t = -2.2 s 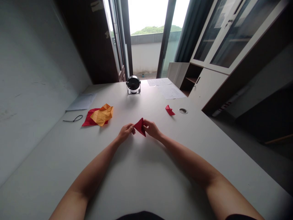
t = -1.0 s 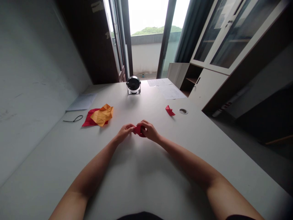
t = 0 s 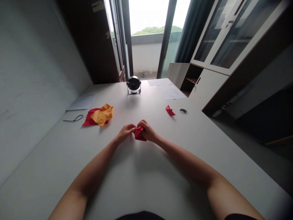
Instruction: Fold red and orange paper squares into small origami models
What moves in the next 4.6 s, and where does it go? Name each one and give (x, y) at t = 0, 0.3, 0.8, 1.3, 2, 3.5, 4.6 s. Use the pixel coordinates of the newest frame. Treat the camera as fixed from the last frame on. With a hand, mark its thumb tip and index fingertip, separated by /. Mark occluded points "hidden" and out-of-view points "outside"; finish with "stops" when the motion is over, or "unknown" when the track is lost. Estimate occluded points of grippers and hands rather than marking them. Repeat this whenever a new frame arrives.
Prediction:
folded red origami paper: (140, 134) (139, 131) (134, 131) (138, 126) (138, 126) (138, 123) (138, 126)
left hand: (137, 129)/(137, 129) (134, 126)/(134, 126) (131, 125)/(132, 125) (133, 126)/(132, 121) (134, 127)/(134, 127) (133, 125)/(133, 125) (136, 128)/(135, 126)
right hand: (140, 130)/(139, 129) (142, 129)/(141, 127) (141, 131)/(138, 130) (142, 125)/(142, 125) (141, 124)/(141, 125) (143, 123)/(142, 124) (140, 127)/(142, 128)

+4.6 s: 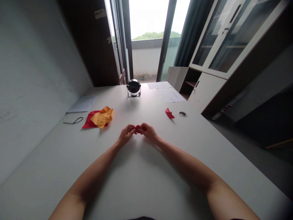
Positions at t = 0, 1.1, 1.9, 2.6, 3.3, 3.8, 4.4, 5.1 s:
left hand: (135, 130)/(135, 128) (135, 129)/(134, 130) (133, 128)/(135, 130) (135, 129)/(136, 130) (135, 130)/(135, 132) (128, 124)/(128, 125) (130, 126)/(131, 127) (134, 130)/(135, 131)
right hand: (139, 129)/(142, 130) (139, 131)/(141, 133) (140, 129)/(138, 128) (141, 129)/(139, 131) (139, 129)/(139, 131) (144, 126)/(144, 126) (139, 131)/(138, 128) (138, 131)/(139, 133)

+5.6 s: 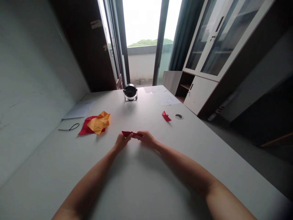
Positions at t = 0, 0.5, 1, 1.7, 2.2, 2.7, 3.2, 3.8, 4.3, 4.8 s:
folded red origami paper: (131, 134) (132, 134) (131, 132) (165, 117) (170, 117) stops
orange paper square: (99, 123) (99, 123) (99, 123) (99, 123) (99, 122) (101, 121) (136, 129) (136, 134) (134, 137) (134, 138)
left hand: (132, 135)/(131, 139) (131, 134)/(130, 140) (126, 130)/(124, 137) (107, 126)/(106, 126) (104, 129)/(102, 125) (106, 127)/(107, 124) (132, 140)/(133, 140) (131, 137)/(133, 132) (131, 136)/(130, 131) (132, 136)/(128, 128)
right hand: (136, 137)/(138, 139) (135, 140)/(136, 141) (137, 136)/(137, 137) (164, 120)/(165, 121) (170, 118)/(170, 121) (159, 119)/(161, 124) (152, 121)/(151, 124) (142, 135)/(142, 135) (135, 141)/(134, 130) (136, 136)/(137, 127)

